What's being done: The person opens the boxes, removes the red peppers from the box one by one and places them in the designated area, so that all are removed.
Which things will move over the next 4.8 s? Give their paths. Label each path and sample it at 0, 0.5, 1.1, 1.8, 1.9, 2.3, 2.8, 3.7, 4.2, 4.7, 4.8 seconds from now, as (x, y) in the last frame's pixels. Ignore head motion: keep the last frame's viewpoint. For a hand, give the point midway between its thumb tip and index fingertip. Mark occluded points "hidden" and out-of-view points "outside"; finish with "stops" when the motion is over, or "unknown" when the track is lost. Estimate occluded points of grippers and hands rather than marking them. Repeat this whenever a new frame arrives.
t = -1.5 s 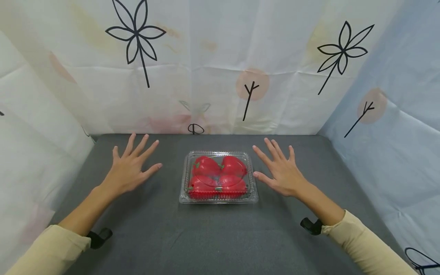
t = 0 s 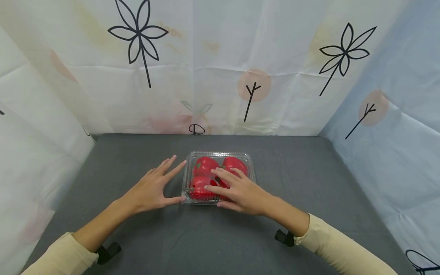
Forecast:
right hand: (211, 199) (206, 206) (202, 207) (197, 204) (197, 204) (196, 204) (196, 204) (200, 196) (213, 191) (228, 179) (231, 178)

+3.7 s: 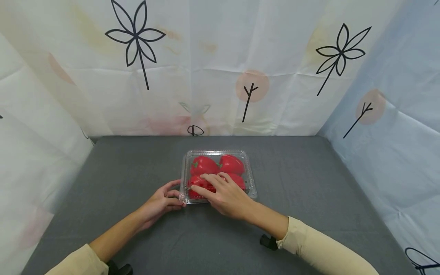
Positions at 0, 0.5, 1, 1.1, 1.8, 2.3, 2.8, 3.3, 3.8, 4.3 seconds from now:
right hand: (199, 197) (212, 192) (226, 180) (229, 179) (236, 180) (238, 180) (239, 179) (240, 179) (240, 180) (243, 180)

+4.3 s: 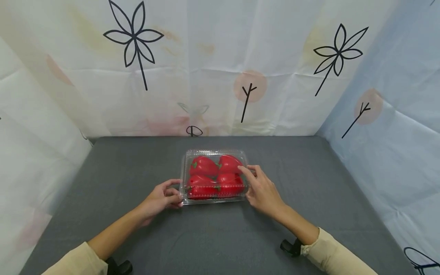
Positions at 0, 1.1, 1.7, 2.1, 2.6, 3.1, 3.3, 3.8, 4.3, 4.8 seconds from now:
clear plastic clamshell box: (216, 178) (217, 182) (217, 183) (217, 184) (219, 186) (220, 189) (221, 190) (223, 193) stops
left hand: (180, 190) (182, 197) (182, 199) (181, 199) (182, 202) (182, 205) (183, 207) (184, 210) stops
right hand: (242, 180) (252, 152) (249, 143) (247, 139) (248, 141) (248, 147) (248, 150) (247, 159) (242, 167) (238, 185)

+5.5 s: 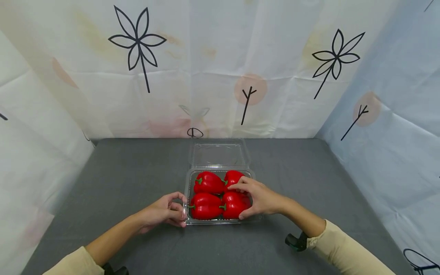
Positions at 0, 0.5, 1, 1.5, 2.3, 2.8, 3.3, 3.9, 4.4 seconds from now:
red bell pepper: (236, 205) (236, 204) (236, 203) (237, 200) (247, 171) (255, 161) (272, 156) (291, 156) (296, 159)
right hand: (232, 204) (232, 206) (233, 206) (235, 204) (246, 173) (257, 163) (274, 156) (293, 155) (298, 157)

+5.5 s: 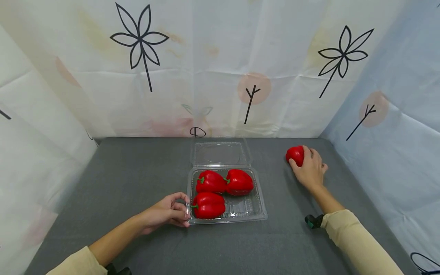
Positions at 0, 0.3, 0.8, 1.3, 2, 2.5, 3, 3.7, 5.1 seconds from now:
red bell pepper: (239, 182) (239, 182) (239, 182) (239, 182) (239, 182) (239, 182) (239, 182) (240, 184) (265, 159)
right hand: (298, 153) (285, 151) (264, 157) (247, 174) (240, 182) (240, 181) (241, 180) (240, 178) (271, 155)

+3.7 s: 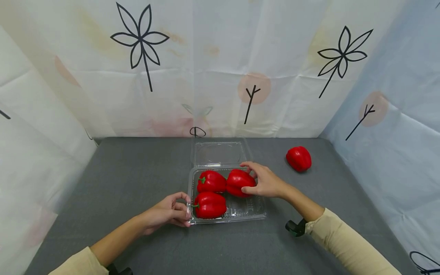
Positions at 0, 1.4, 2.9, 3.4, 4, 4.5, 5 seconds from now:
red bell pepper: (241, 183) (265, 159) (280, 162) stops
right hand: (241, 177) (272, 155) (284, 161) (286, 164) (285, 164) (287, 163) (274, 161)

